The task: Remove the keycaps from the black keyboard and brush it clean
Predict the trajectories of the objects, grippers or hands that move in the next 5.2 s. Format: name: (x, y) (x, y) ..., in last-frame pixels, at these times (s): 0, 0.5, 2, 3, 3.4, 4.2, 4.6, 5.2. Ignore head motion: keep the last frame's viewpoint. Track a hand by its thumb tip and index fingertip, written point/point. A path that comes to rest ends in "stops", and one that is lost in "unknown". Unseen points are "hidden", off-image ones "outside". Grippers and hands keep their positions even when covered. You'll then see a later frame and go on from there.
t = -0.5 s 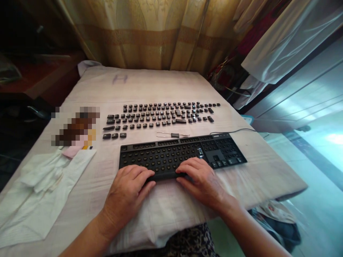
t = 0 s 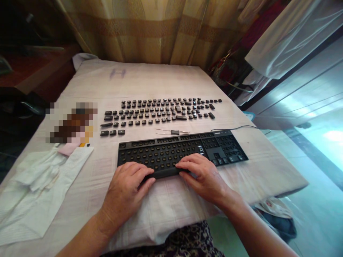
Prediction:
left hand: (152, 177)/(153, 173) (152, 177)/(154, 174) (148, 177)/(153, 177) (150, 176)/(154, 173) (150, 174)/(155, 170) (135, 180)/(148, 174) (138, 181)/(151, 177) (134, 180)/(149, 175)
right hand: (182, 170)/(175, 168) (183, 170)/(176, 169) (183, 173)/(175, 172) (177, 172)/(173, 170) (176, 169)/(172, 168) (188, 174)/(181, 170) (183, 176)/(177, 171) (185, 175)/(178, 170)

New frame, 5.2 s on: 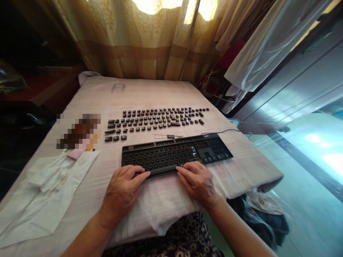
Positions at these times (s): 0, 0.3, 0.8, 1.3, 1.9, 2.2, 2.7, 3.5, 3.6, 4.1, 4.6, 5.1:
left hand: (137, 178)/(150, 173) (135, 176)/(149, 171) (147, 176)/(149, 169) (146, 176)/(150, 172) (146, 177)/(149, 171) (146, 176)/(149, 168) (150, 183)/(153, 174) (141, 176)/(146, 170) (139, 175)/(144, 168) (147, 175)/(149, 168) (148, 173)/(152, 171) (148, 174)/(151, 170)
right hand: (181, 171)/(175, 168) (181, 172)/(176, 169) (168, 170)/(166, 168) (166, 170)/(165, 169) (173, 139)/(170, 137) (173, 138)/(172, 136) (175, 175)/(169, 170) (188, 173)/(180, 162) (188, 170)/(181, 163) (180, 174)/(174, 167) stops

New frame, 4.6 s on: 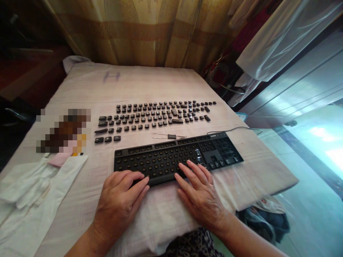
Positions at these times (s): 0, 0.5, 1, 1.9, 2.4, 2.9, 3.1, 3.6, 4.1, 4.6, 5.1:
wire keycap puller with black handle: (171, 136) (171, 136) (171, 136) (171, 136) (171, 136) (171, 135) (174, 131) (177, 134) (195, 125) (207, 134) (212, 133)
left hand: (144, 185)/(149, 180) (144, 185)/(148, 180) (145, 185)/(148, 180) (147, 186)/(148, 179) (145, 184)/(148, 179) (140, 185)/(145, 177) (140, 188)/(144, 178) (146, 195)/(154, 183) (144, 187)/(151, 177) (137, 130)/(140, 130) (149, 116)/(147, 115)
right hand: (181, 186)/(174, 177) (181, 186)/(176, 176) (181, 185)/(176, 175) (190, 161)/(183, 154) (185, 133)/(182, 131) (181, 136)/(179, 137) (182, 132)/(177, 130) (183, 133)/(180, 135) (188, 130)/(182, 131) (200, 138)/(189, 140) (205, 137)/(194, 142)

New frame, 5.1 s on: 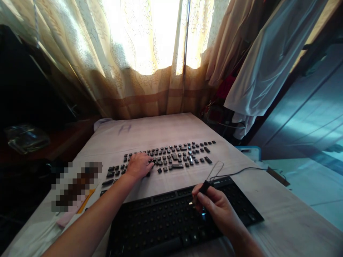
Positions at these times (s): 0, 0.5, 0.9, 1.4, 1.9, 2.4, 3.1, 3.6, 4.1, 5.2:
left hand: (152, 163)/(151, 161) (155, 162)/(153, 157) (152, 171)/(154, 170) (152, 177)/(155, 175) (155, 177)/(152, 176) (157, 176)/(156, 169) (160, 173)/(158, 173) (154, 164)/(156, 164) stops

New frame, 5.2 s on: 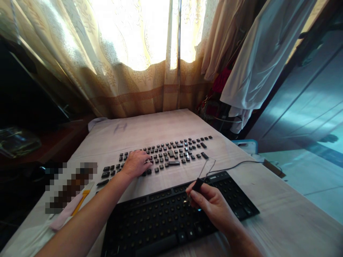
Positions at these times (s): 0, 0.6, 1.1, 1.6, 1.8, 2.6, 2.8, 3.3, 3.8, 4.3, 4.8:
black spacebar keycap: (156, 246) (156, 246) (156, 246) (156, 246) (156, 246) (156, 247) (155, 249) (152, 241) (145, 237) (133, 232) (120, 213)
wire keycap puller with black handle: (197, 185) (199, 184) (192, 199) (176, 230) (175, 232) (173, 239) (172, 241) (182, 238) (180, 220) (190, 198) (196, 198)
left hand: (149, 162)/(150, 160) (141, 159)/(148, 158) (106, 201)/(112, 194) (110, 218)/(116, 208) (111, 220)/(118, 209) (125, 243)/(130, 211) (131, 244)/(133, 209) (133, 240)/(134, 208) (133, 252)/(141, 221) (120, 242)/(127, 233) (105, 221)/(107, 219)
right hand: (189, 190)/(185, 193) (190, 190)/(186, 191) (177, 206)/(181, 199) (165, 235)/(165, 235) (165, 234)/(165, 233) (156, 236)/(163, 246) (156, 233)/(163, 245) (167, 225)/(170, 240) (160, 215)/(168, 231) (173, 195)/(177, 198) (203, 202)/(189, 196)

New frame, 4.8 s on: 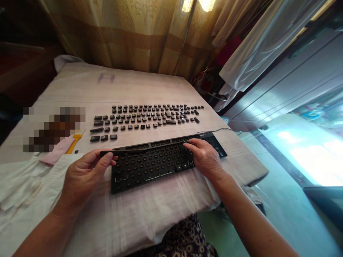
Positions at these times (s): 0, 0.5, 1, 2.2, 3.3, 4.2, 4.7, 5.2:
black spacebar keycap: (124, 152) (126, 155) (125, 155) (132, 160) (151, 176) (155, 178) stops
wire keycap puller with black handle: (189, 146) (186, 155) stops
left hand: (114, 153)/(112, 155) (117, 156)/(115, 156) (115, 156)/(114, 155) (122, 160)/(122, 159) (137, 175)/(142, 164) (140, 179)/(144, 172) (139, 180)/(144, 172) (139, 179)/(138, 176)
right hand: (194, 149)/(183, 145) (178, 176)/(173, 172) (172, 178)/(168, 174) (170, 186)/(166, 190) (169, 181)/(163, 174) (170, 180)/(166, 171) (172, 179)/(169, 170) (173, 179)/(169, 172)

